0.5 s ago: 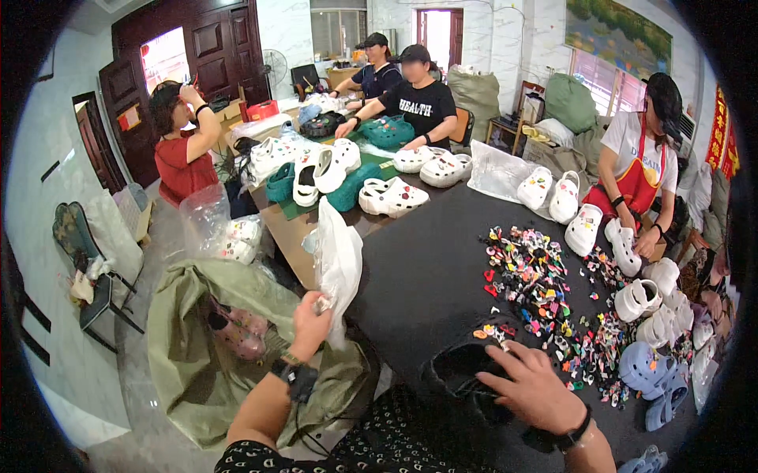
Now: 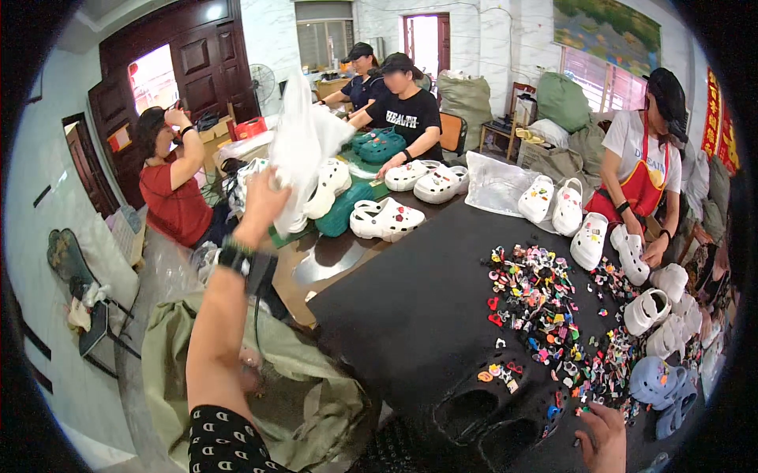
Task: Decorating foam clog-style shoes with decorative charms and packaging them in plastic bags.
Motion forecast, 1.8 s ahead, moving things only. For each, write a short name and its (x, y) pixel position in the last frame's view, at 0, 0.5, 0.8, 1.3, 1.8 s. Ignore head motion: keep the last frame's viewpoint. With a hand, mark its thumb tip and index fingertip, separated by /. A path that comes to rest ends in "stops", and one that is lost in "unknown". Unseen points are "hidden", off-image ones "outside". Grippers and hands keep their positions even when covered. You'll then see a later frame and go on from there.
translucent plastic bag: (301, 144) (326, 148) (328, 139) (395, 210) (361, 154)
left hand: (289, 190)/(273, 168) (325, 194)/(320, 178) (314, 168)/(306, 149) (381, 213)/(365, 202) (352, 126)/(339, 120)

